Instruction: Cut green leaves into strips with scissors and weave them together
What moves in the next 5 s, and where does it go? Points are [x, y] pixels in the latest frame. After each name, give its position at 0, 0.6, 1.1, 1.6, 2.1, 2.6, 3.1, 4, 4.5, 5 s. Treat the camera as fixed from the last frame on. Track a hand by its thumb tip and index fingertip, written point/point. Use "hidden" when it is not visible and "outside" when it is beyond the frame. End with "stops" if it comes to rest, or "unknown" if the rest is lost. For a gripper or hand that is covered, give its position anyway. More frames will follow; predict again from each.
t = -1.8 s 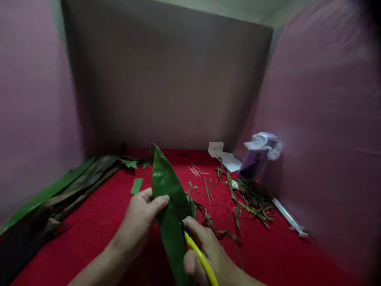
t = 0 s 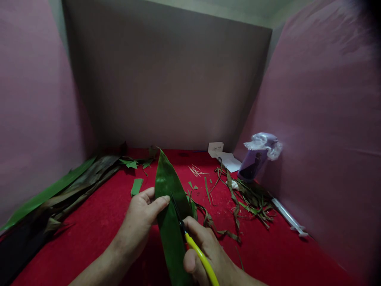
long pointed green leaf: [170, 214] [171, 215] [169, 214] [169, 216] [170, 217] [171, 219] [173, 218] [166, 222] [168, 222] [171, 224]
left hand: [171, 196]/[173, 193] [172, 198]/[174, 197] [170, 194]/[171, 195] [170, 194]/[171, 196] [172, 196]/[174, 195] [174, 199]/[177, 197] [176, 200]/[180, 201] [167, 191]/[164, 197] [169, 193]/[168, 197] [172, 198]/[172, 201]
right hand: [186, 264]/[186, 247] [175, 257]/[181, 245] [171, 261]/[179, 247] [185, 271]/[179, 249] [185, 266]/[180, 246] [178, 256]/[180, 243] [177, 255]/[179, 239] [169, 275]/[180, 251] [175, 264]/[179, 248] [179, 261]/[177, 244]

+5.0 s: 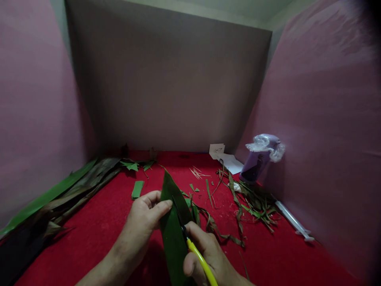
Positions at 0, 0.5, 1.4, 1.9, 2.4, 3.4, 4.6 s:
yellow and red handled scissors: [192, 246] [194, 245] [193, 244] [198, 240] [205, 226] [219, 205] [209, 222]
long pointed green leaf: [173, 228] [175, 230] [174, 234] [177, 240] [180, 243] [175, 245] [185, 238]
left hand: [174, 201]/[174, 205] [179, 206]/[177, 212] [175, 201]/[169, 210] [182, 208]/[175, 217] [189, 216]/[179, 224] [176, 198]/[169, 209] [187, 230]/[191, 204]
right hand: [182, 267]/[179, 250] [186, 262]/[179, 243] [185, 262]/[178, 244] [188, 252]/[177, 235] [199, 226]/[187, 222] [225, 194]/[203, 192] [192, 239]/[190, 206]

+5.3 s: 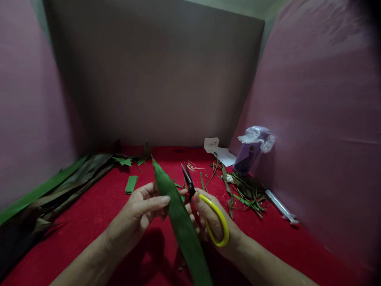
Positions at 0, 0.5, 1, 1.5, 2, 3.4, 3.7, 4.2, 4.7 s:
yellow and red handled scissors: [201, 203] [196, 207] [200, 203] [203, 202] [207, 195] [199, 201] [202, 198] [202, 198] [198, 204]
long pointed green leaf: [179, 218] [179, 215] [184, 213] [186, 212] [162, 192] [124, 182] [147, 189] [161, 196] [158, 185]
glossy dark green leaf half: [204, 260] [204, 260] [204, 260] [204, 260] [204, 260] [193, 237] [194, 233] [190, 231] [178, 229]
left hand: [171, 198]/[175, 191] [166, 188]/[163, 194] [178, 201]/[173, 209] [182, 205]/[178, 212] [158, 180]/[159, 184] [126, 174]/[124, 173] [144, 179]/[143, 177] [155, 182]/[152, 182] [152, 178]/[148, 177]
right hand: [194, 194]/[184, 194] [180, 218]/[182, 197] [182, 210]/[187, 192] [186, 208]/[190, 189] [193, 194]/[197, 182] [185, 204]/[191, 191] [189, 199]/[194, 185] [186, 198]/[193, 186] [185, 201]/[188, 190]

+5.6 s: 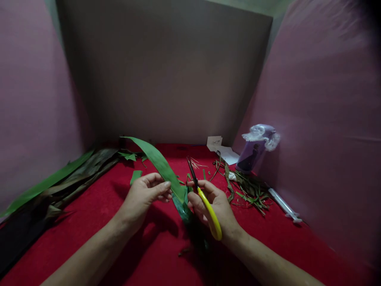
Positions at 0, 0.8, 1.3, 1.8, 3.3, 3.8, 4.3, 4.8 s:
yellow and red handled scissors: [203, 198] [196, 219] stops
long pointed green leaf: [160, 163] [145, 148] [147, 150] [148, 150] [147, 150] stops
left hand: [172, 184]/[169, 186] [158, 172]/[157, 171] [161, 174]/[160, 173] stops
right hand: [188, 195]/[191, 188] [183, 225]/[179, 222] [183, 225]/[176, 219] [182, 228]/[176, 219] [178, 229]/[179, 223] [182, 229]/[177, 221] [186, 228]/[177, 223] [185, 225]/[177, 223]

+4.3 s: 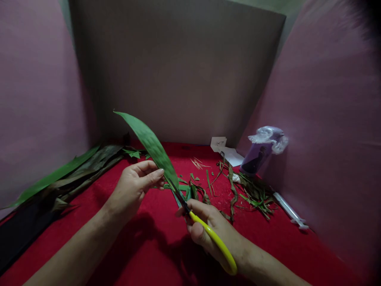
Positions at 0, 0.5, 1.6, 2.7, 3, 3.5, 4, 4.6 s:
left hand: [166, 171]/[164, 171] [166, 172]/[164, 172] [158, 164]/[153, 164] [159, 165]/[156, 166] [158, 166]/[155, 166] [159, 165]/[153, 166] [160, 167]/[155, 167] [161, 168]/[155, 169]
right hand: [192, 228]/[180, 222] [190, 225]/[181, 222] [181, 234]/[183, 226] [186, 231]/[181, 226] [180, 231]/[182, 227] [187, 230]/[180, 226] [187, 230]/[177, 223] [187, 227]/[179, 224]

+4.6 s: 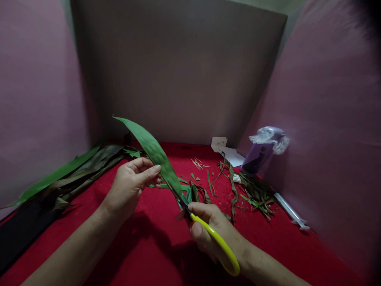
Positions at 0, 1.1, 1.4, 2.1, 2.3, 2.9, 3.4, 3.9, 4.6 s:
long pointed green leaf: [153, 149] [157, 152] [159, 153] [158, 158] [158, 155] [161, 159] [161, 158] [162, 158] [163, 163]
left hand: [162, 168]/[156, 169] [165, 169]/[159, 171] [167, 171]/[161, 173] [159, 164]/[153, 166] [159, 165]/[154, 167] [163, 168]/[158, 170] [164, 168]/[159, 171] [166, 171]/[162, 174] [165, 168]/[160, 171]
right hand: [188, 227]/[179, 224] [187, 227]/[178, 223] [186, 225]/[179, 223] [187, 232]/[180, 226] [188, 234]/[183, 228] [185, 230]/[183, 198] stops

